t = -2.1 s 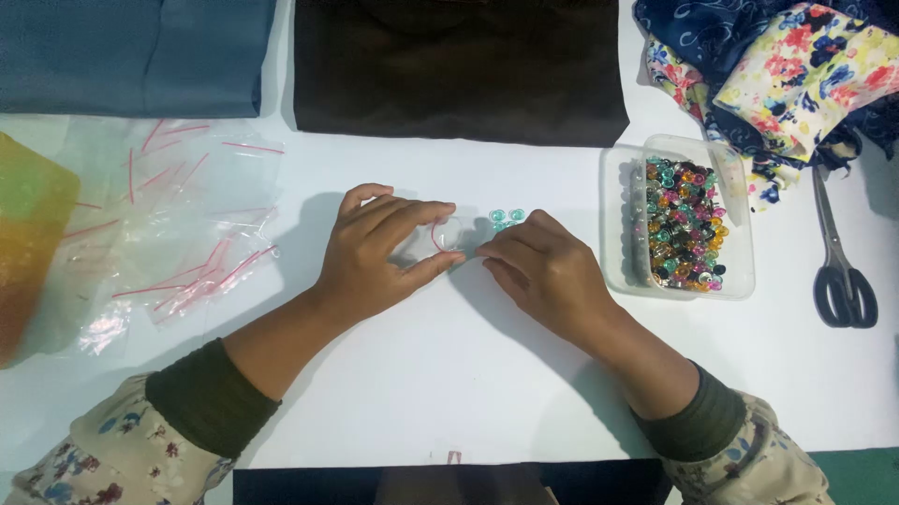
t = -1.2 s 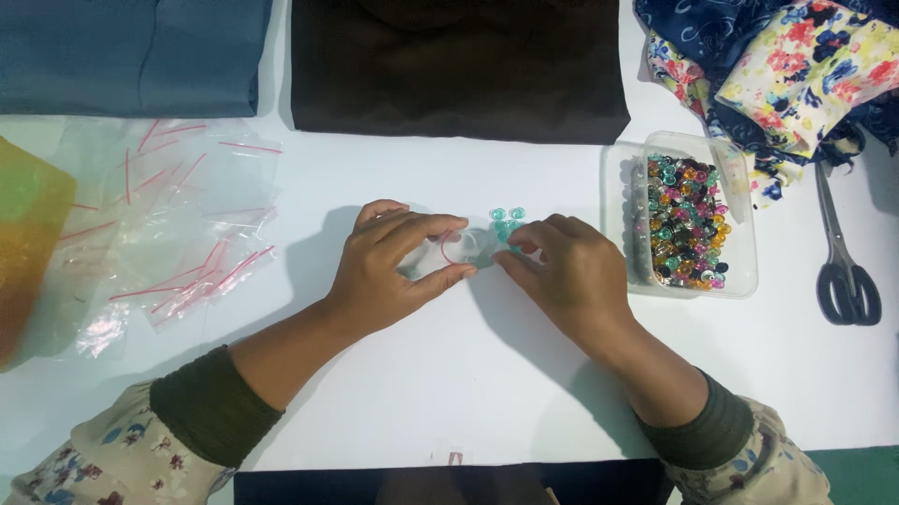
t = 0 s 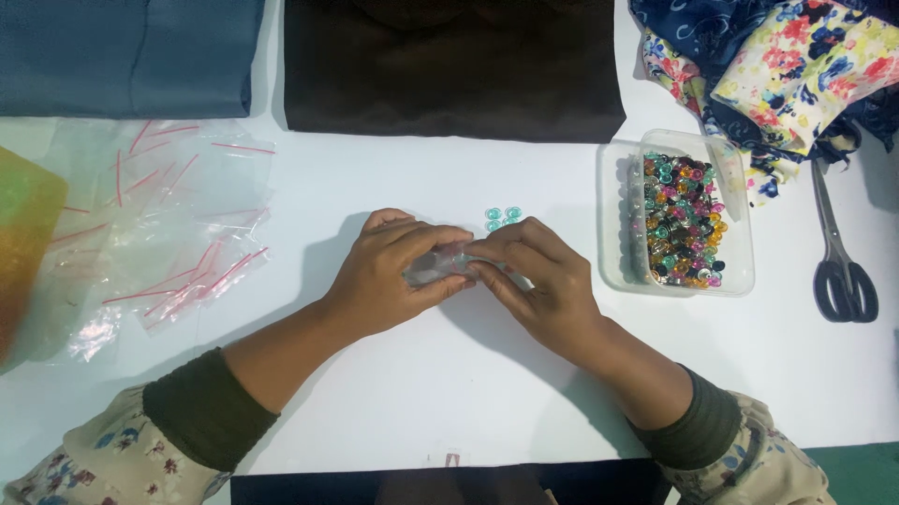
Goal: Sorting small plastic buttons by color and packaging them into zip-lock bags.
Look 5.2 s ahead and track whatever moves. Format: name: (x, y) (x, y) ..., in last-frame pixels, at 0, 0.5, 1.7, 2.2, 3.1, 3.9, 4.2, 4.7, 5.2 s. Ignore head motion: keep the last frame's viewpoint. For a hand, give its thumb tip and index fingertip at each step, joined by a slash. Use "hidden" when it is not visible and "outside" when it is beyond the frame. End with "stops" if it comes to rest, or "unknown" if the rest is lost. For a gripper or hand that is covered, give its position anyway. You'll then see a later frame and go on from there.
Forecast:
teal button: (509, 225) (509, 225) (506, 225) (505, 234) (514, 236) (485, 242) hidden hidden hidden
left hand: (465, 282)/(466, 240) (462, 297)/(470, 256) (452, 266)/(455, 225) (454, 263)/(454, 224) (459, 266)/(458, 229) (470, 275)/(467, 233) (464, 270)/(461, 232) (469, 274)/(465, 233) (469, 280)/(468, 236)
right hand: (473, 257)/(465, 247) (513, 232)/(507, 217) (517, 233)/(507, 223) (510, 239)/(508, 226) (521, 241)/(513, 226) (490, 246)/(490, 237) (529, 265)/(524, 248) (494, 255)/(495, 242) (503, 234)/(497, 224)

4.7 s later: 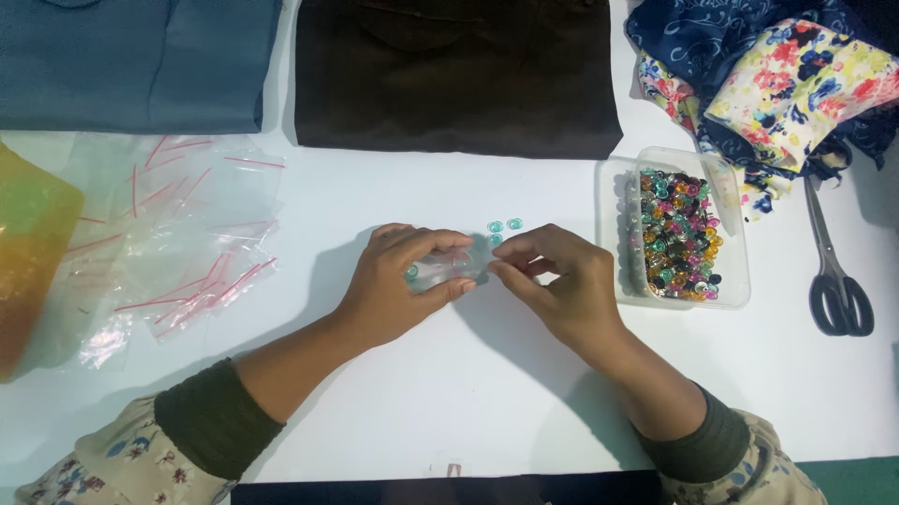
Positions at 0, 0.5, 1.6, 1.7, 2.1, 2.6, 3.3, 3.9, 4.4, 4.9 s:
teal button: (514, 223) (514, 223) (514, 223) (514, 223) (516, 223) (496, 238) hidden hidden hidden hidden
teal button: (496, 238) (497, 243) (476, 259) hidden hidden hidden hidden hidden hidden hidden
left hand: (472, 286)/(468, 246) (471, 291)/(470, 248) (471, 284)/(469, 242) (469, 285)/(467, 244) (469, 286)/(469, 246) (470, 286)/(469, 243) (471, 284)/(469, 243) (474, 284)/(471, 240) (464, 279)/(461, 232) (439, 254)/(436, 239)
right hand: (496, 267)/(497, 254) (505, 246)/(499, 237) (482, 265)/(476, 254) (487, 255)/(482, 243) (518, 232)/(511, 211) (498, 242)/(495, 230) (497, 243)/(486, 232) (482, 263)/(476, 240) (465, 276)/(455, 262) (471, 256)/(466, 258)

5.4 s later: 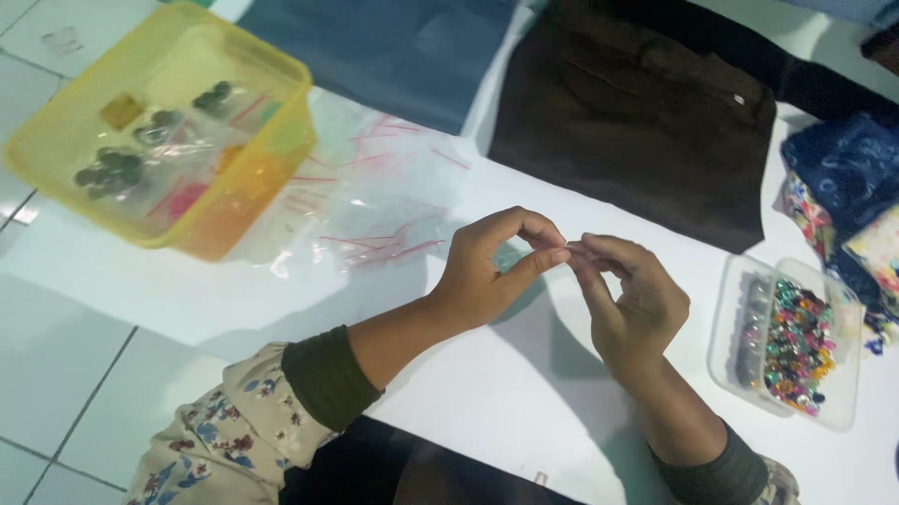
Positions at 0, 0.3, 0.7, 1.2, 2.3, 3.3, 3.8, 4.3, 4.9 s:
small clear zip-lock bag: (548, 258) (443, 256) (202, 79) (252, 121) hidden hidden hidden hidden hidden
pink button: hidden hidden hidden hidden hidden hidden (790, 327) (780, 333) (713, 288)
left hand: (564, 251)/(562, 243) (459, 246)/(451, 227) (164, 55)/(137, 68) (221, 123)/(237, 104) (707, 321)/(720, 306) (782, 344)/(804, 332) (803, 334)/(829, 329) (795, 341)/(815, 335) (723, 297)/(742, 295)
right hand: (575, 258)/(589, 242) (474, 222)/(494, 177) (233, 111)/(241, 40) (284, 91)/(284, 93) (868, 336)/(867, 320) (807, 366)/(806, 347) (845, 358)/(843, 337) (807, 366)/(811, 351) (798, 325)/(816, 320)

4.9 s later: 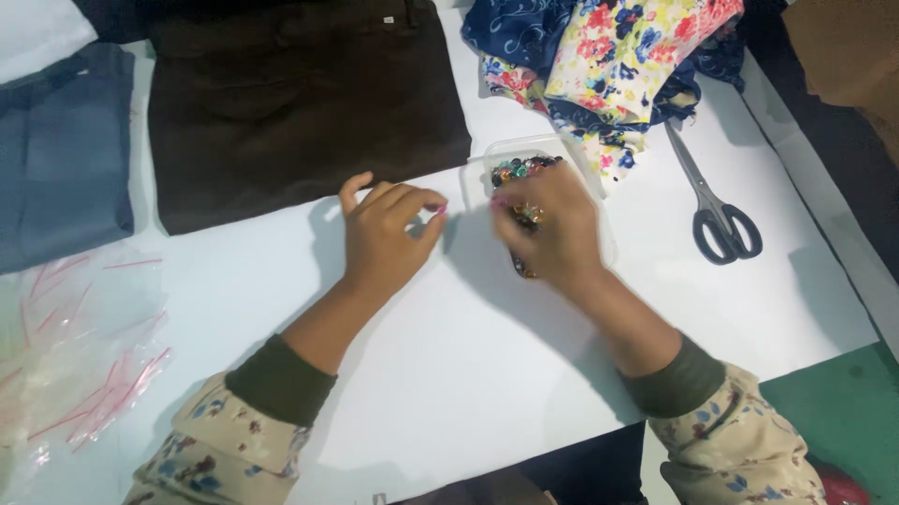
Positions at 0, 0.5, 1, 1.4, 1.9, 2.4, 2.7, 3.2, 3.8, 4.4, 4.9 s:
pink button: (441, 208) (396, 233) (389, 235) stops
pink button: (497, 205) (408, 235) (402, 237) stops
pink button: hidden hidden hidden hidden hidden hidden (534, 154) (391, 223) (381, 245) (373, 248) (372, 244)
pink button: hidden hidden hidden hidden hidden (557, 157) (558, 137) (486, 189) (408, 245) (392, 247) (395, 242)
left hand: (440, 215)/(441, 208) (388, 239)/(392, 230) (400, 238)/(410, 213) (522, 189)/(527, 174) (520, 177)/(524, 174) (518, 173)/(532, 158) (537, 156)/(548, 130) (396, 228)/(386, 204) (382, 252)/(374, 215) (374, 262)/(377, 213) (479, 238)/(492, 216)
right hand: (496, 204)/(495, 194) (414, 248)/(411, 236) (461, 208)/(449, 187) (551, 171)/(542, 159) (551, 183)/(544, 169) (563, 164)/(555, 148) (562, 143)/(560, 126) (428, 230)/(421, 228) (410, 252)/(401, 228) (391, 249)/(383, 236) (566, 170)/(552, 160)

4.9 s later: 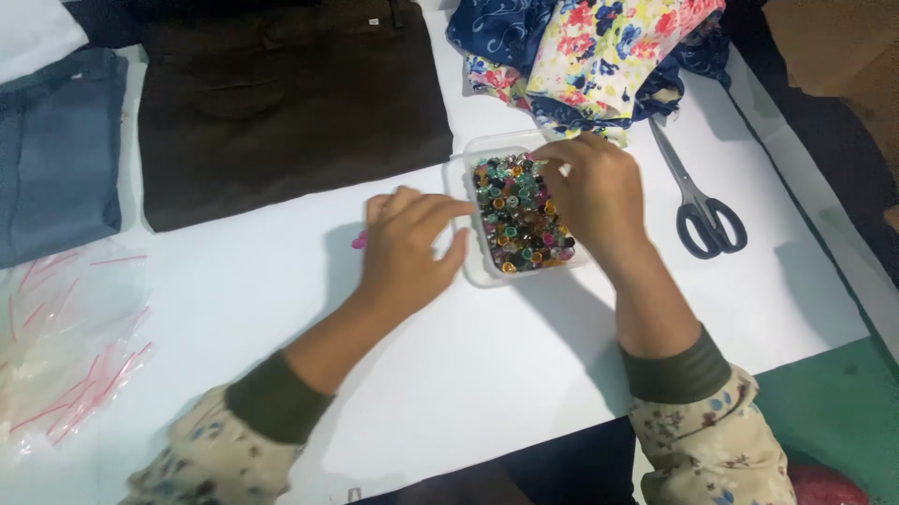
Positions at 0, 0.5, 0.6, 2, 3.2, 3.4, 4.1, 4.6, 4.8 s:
pink button: hidden hidden hidden (406, 268) (384, 256) stops
left hand: (462, 233)/(474, 212) (522, 195)/(534, 184) (522, 194)/(533, 185) (377, 255)/(378, 244) (505, 217)/(511, 198) (514, 197)/(523, 190) (511, 186)/(514, 184) (514, 186)/(521, 179) (514, 185)/(524, 180)
right hand: (550, 167)/(535, 157) (561, 194)/(555, 182) (558, 198)/(551, 184) (407, 264)/(405, 263) (548, 209)/(535, 196) (551, 214)/(534, 201) (550, 213)/(541, 198) (555, 202)/(541, 185) (556, 199)/(543, 184)

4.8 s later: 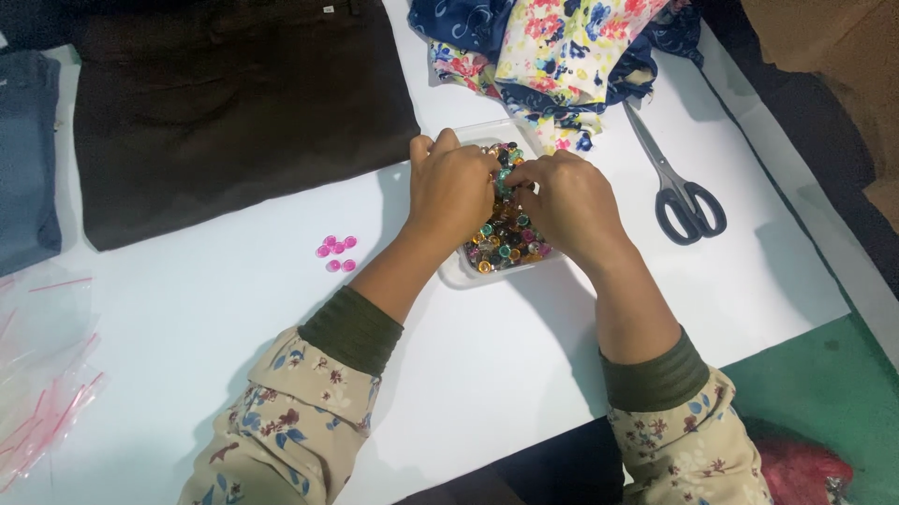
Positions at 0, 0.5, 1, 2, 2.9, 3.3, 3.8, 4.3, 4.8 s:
dark green button: hidden hidden hidden hidden (301, 319) (329, 296) (393, 244) hidden hidden
left hand: (484, 181)/(494, 176) (484, 183)/(491, 183) (485, 179)/(488, 180) (321, 301)/(323, 293) (126, 328)/(112, 315) (66, 332)/(41, 318) (44, 326)/(24, 307) (33, 337)/outside (46, 336)/(5, 307)
right hand: (527, 194)/(514, 179) (525, 197)/(513, 182) (501, 167)/(495, 157) (340, 292)/(336, 292) (186, 418)/(187, 420) (354, 285)/(343, 275) (412, 240)/(404, 231) (492, 184)/(477, 175) (475, 185)/(474, 169)

